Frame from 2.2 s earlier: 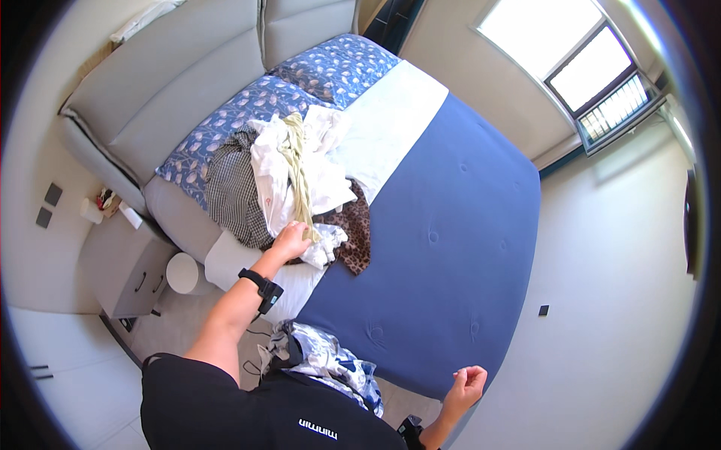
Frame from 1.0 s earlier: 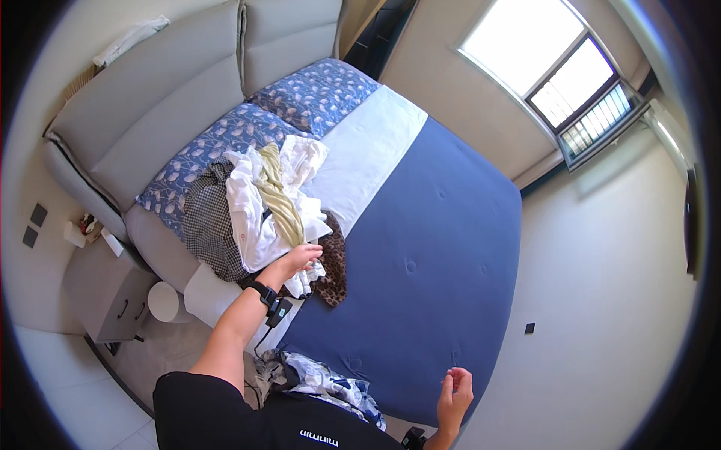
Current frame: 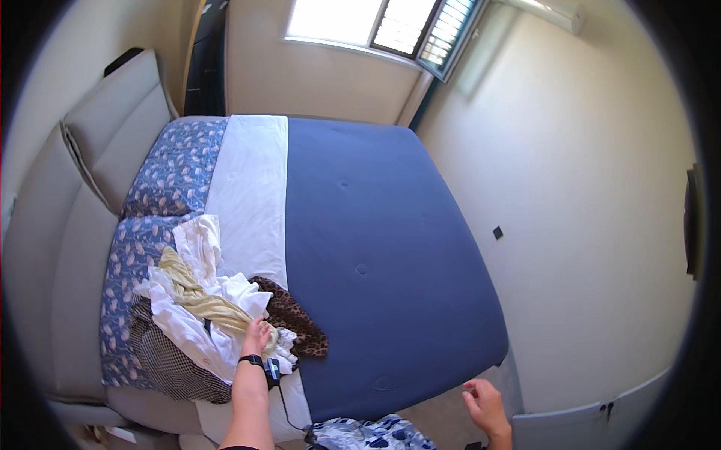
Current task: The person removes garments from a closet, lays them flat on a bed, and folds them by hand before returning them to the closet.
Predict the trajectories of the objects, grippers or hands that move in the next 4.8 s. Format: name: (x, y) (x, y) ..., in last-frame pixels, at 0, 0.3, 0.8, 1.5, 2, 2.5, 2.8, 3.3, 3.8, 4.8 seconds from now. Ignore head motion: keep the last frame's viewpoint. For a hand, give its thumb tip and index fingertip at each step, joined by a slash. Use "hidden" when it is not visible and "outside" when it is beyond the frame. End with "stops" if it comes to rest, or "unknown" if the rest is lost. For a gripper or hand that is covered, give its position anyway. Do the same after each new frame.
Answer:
pale yellow pants with lace cuffs: (216, 308) (206, 299) (238, 288) (340, 327) (356, 322) (309, 330) (285, 326) (325, 339) (308, 348) (368, 334)
left hand: (259, 312)/(262, 318) (244, 310)/(246, 311) (271, 306)/(278, 297) (384, 310)/(392, 299) (377, 348)/(380, 309) (417, 361)/(423, 344) (365, 336)/(364, 320) (394, 377)/(404, 338) (373, 382)/(383, 379) (437, 294)/(434, 290)
right hand: (467, 390)/(468, 383) (458, 383)/(461, 375) (464, 349)/(464, 344) (467, 340)/(465, 335) (469, 321)/(459, 328) (430, 325)/(429, 315) (392, 349)/(388, 332) (407, 361)/(410, 350) (376, 383)/(368, 358) (487, 331)/(487, 336)

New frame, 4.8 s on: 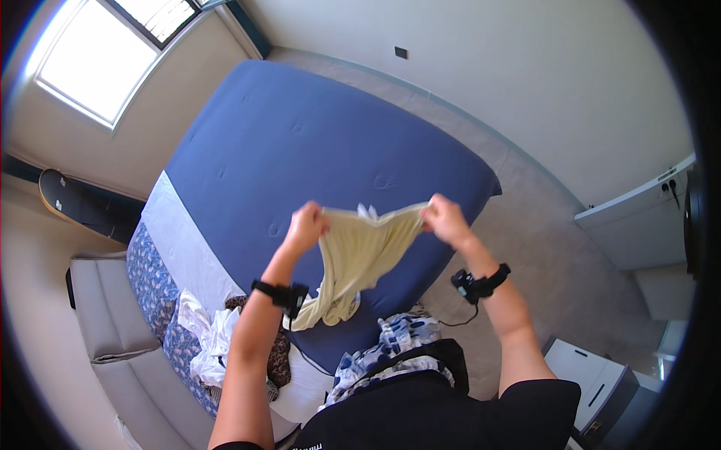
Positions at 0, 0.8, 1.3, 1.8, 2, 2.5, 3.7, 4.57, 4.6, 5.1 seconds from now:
pale yellow pants with lace cuffs: (358, 253) (418, 140) (390, 217) (390, 217) (390, 217) (390, 217) (392, 232) (373, 274) (373, 274) (372, 266)
left hand: (324, 216)/(319, 214) (291, 164)/(293, 156) (286, 309)/(278, 296) (283, 397)/(276, 390) (290, 411)/(282, 405) (296, 389)/(289, 381) (352, 295)/(342, 298) (323, 349)/(318, 347) (321, 345)/(315, 342) (308, 293)/(305, 293)
right hand: (421, 205)/(429, 208) (432, 224)/(444, 216) (361, 322)/(356, 311) (287, 437)/outside (283, 449)/outside outside/(292, 443) (423, 266)/(421, 264) (399, 318)/(398, 317) (398, 316)/(398, 314) (395, 251)/(394, 249)

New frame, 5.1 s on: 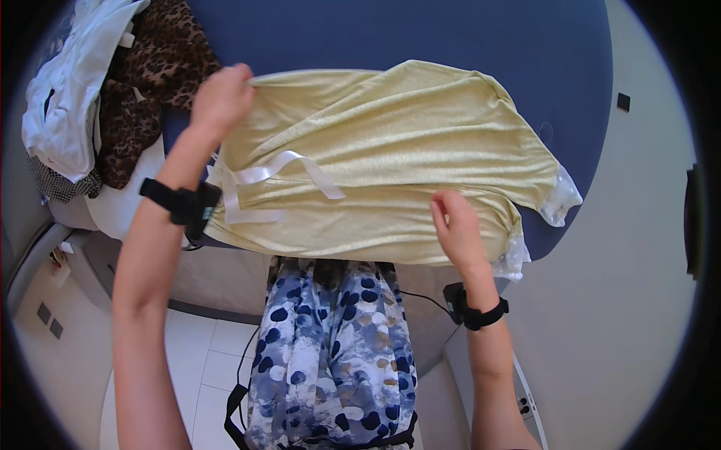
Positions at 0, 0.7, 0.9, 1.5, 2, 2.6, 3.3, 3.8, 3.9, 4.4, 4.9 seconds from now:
pale yellow pants with lace cuffs: (383, 166) (357, 151) (358, 149) (371, 156) (360, 152) (347, 177) (346, 166) (327, 165) (326, 166) (320, 160) (325, 138)
left hand: (247, 81)/(244, 75) (199, 165)/(185, 157) (217, 180)/(210, 182) (200, 202)/(184, 190) (324, 241)/(327, 224) (369, 228)/(372, 214) (338, 201)/(340, 186) (316, 190)/(316, 174) (313, 187)/(313, 171) (315, 195)/(314, 178) (304, 190)/(300, 172)
right hand: (436, 202)/(438, 197) (443, 238)/(444, 234) (445, 244)/(446, 241) (429, 249)/(430, 246) (459, 258)/(461, 260) (498, 249)/(513, 235) (511, 170)/(516, 167) (465, 288)/(467, 279) (467, 271)/(468, 269) (481, 137)/(485, 133) (554, 13)/(569, 10)

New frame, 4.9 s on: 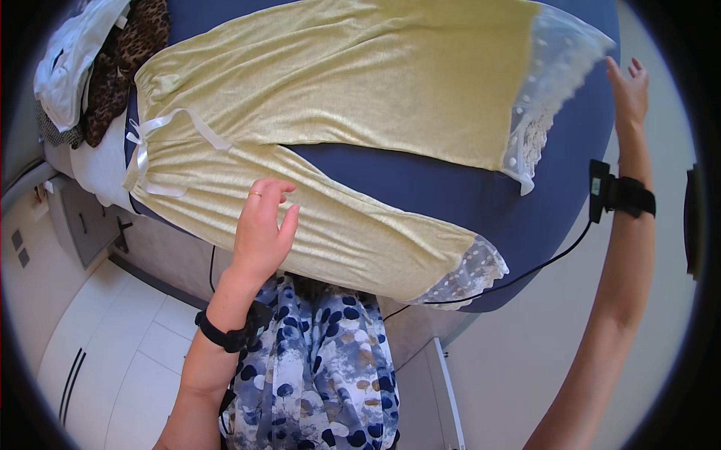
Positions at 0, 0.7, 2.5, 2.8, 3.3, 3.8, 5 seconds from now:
pale yellow pants with lace cuffs: (321, 135) (348, 128) (306, 120) (321, 117) (344, 140) (379, 147) (356, 142)
left hand: (293, 208)/(289, 187) (309, 134)/(314, 117) (139, 67)/(140, 64) (145, 75)/(138, 56) (287, 201)/(298, 189) (316, 182)/(319, 172) (226, 241)/(216, 226)
right hand: (605, 56)/(620, 57) (530, 166)/(528, 169) (531, 25)/(530, 24) (536, 55)/(537, 40) (513, 244)/(518, 230) (527, 246)/(528, 246) (475, 276)/(473, 277)

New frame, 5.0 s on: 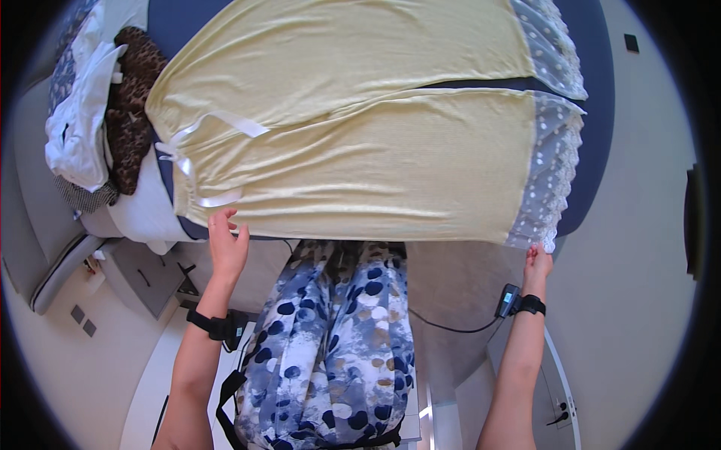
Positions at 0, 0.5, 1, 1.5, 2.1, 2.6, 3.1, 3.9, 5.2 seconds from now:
pale yellow pants with lace cuffs: (366, 118) (349, 114) (346, 113) (348, 110) (366, 111) (351, 110) (362, 110) (350, 115) (321, 122)
left hand: (243, 223)/(233, 209) (192, 201)/(191, 205) (197, 205)/(189, 205) (219, 173)/(220, 173) (335, 166)/(337, 171) (277, 108)/(268, 106) (278, 104)/(266, 93) (286, 99)/(286, 90) (166, 207)/(176, 197)
right hand: (539, 236)/(538, 238) (513, 217)/(504, 218) (517, 224)/(512, 230) (511, 218)/(504, 224) (499, 216)/(494, 221) (503, 215)/(497, 217) (503, 215)/(496, 217) (504, 213)/(498, 216) (631, 195)/(623, 180)

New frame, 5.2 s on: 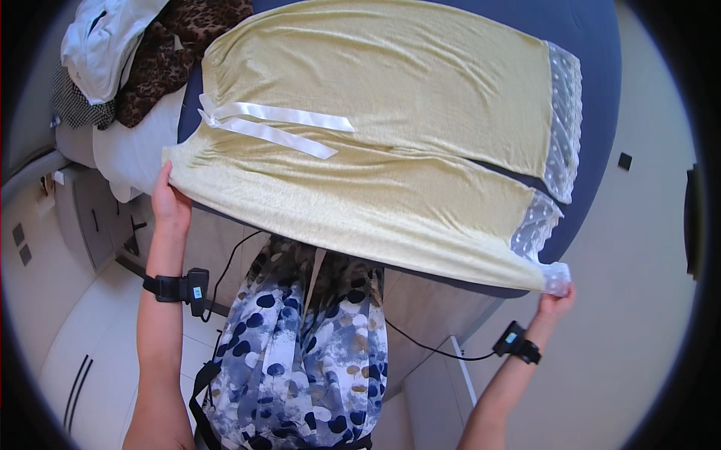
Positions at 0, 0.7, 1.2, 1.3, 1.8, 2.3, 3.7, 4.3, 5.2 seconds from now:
pale yellow pants with lace cuffs: (383, 152) (367, 76) (386, 92) (389, 93) (378, 101) (349, 151) (346, 128) (335, 133) (336, 144)
left hand: (167, 157)/(178, 150) (182, 86)/(195, 80) (198, 97)/(207, 93) (204, 87)/(210, 83) (191, 113)/(194, 110) (196, 160)/(198, 161) (209, 138)/(209, 140) (205, 136)/(204, 137) (224, 152)/(217, 157)
right hand: (568, 277)/(564, 266) (598, 150)/(589, 151) (561, 217)/(551, 211) (569, 209)/(562, 199) (575, 234)/(575, 230) (575, 264)/(572, 265) (494, 98)/(493, 89) (460, 57)/(468, 47) (354, 99)/(357, 86)

